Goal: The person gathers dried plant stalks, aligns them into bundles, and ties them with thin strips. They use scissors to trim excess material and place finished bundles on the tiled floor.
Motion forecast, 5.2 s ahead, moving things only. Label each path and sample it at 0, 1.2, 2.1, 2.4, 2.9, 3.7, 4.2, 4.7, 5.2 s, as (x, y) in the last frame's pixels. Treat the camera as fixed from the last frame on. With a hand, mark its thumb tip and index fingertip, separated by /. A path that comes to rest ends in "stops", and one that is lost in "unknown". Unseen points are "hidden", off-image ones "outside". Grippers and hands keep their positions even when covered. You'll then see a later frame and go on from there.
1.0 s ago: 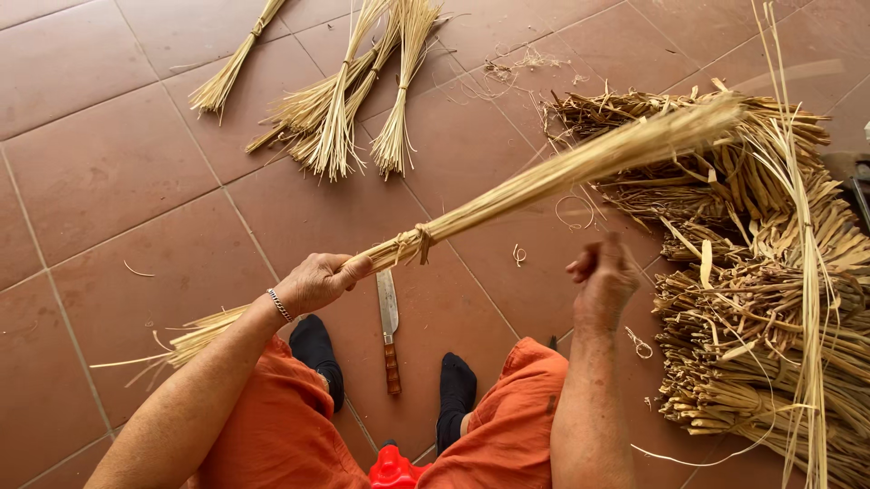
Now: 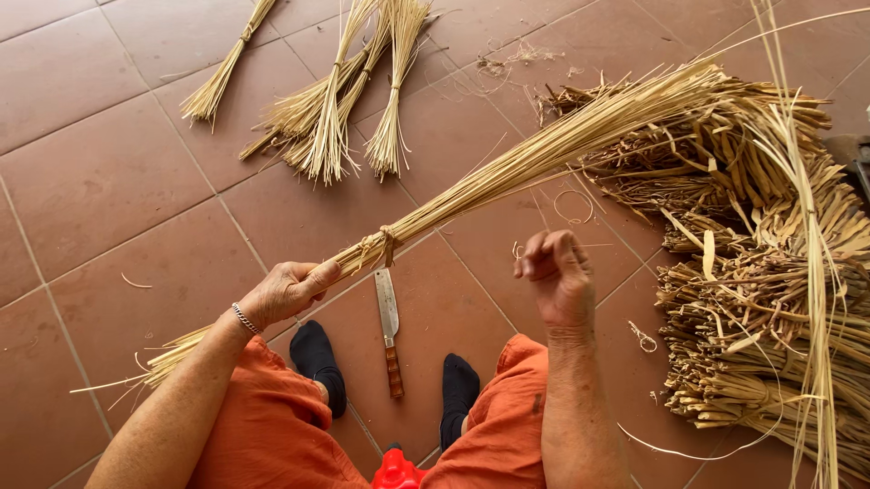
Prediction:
long tied bundle of straw strips: (415, 225) (412, 225) (382, 204) (399, 209) (403, 216) (406, 208) (413, 209) (414, 209) (426, 215)
black metal scissors: (538, 344) (538, 344) (538, 344) (538, 344) (548, 366) (487, 296) (467, 284) (479, 295) (460, 292)
left hand: (335, 265)/(334, 291) (389, 265)/(393, 261) (389, 266)/(389, 266) (401, 264)/(401, 264) (408, 263)/(408, 264) (411, 256)/(410, 254) (417, 260)/(415, 261) (417, 260)/(416, 261) (426, 263)/(423, 263)
right hand: (562, 239)/(549, 253) (421, 241)/(423, 230) (438, 234)/(434, 237) (482, 269)/(472, 262) (538, 380)/(561, 361) (536, 306)/(460, 295) (512, 282)/(441, 286) (509, 305)/(457, 284) (478, 298)/(440, 279)

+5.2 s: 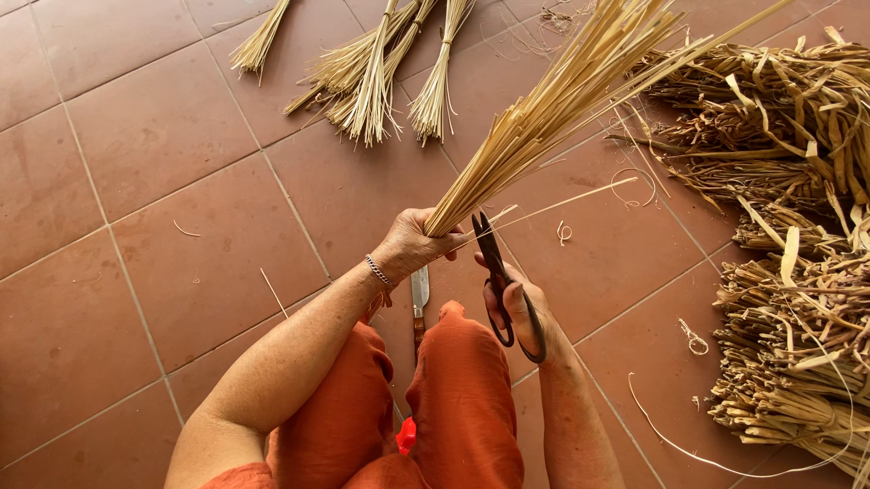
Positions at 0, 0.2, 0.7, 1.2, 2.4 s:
long tied bundle of straw strips: (470, 187) (470, 186) (471, 186) (344, 160) (482, 211)
black metal scissors: (502, 283) (514, 280) (502, 284) (555, 328) (567, 426)
left hand: (466, 239)/(463, 239) (464, 239)/(463, 238) (466, 239)/(461, 240) (358, 236)/(352, 202) (469, 208)/(448, 207)
right hand: (519, 285)/(480, 257) (517, 280)/(492, 257) (514, 286)/(484, 263) (555, 309)/(540, 311) (529, 412)/(537, 417)

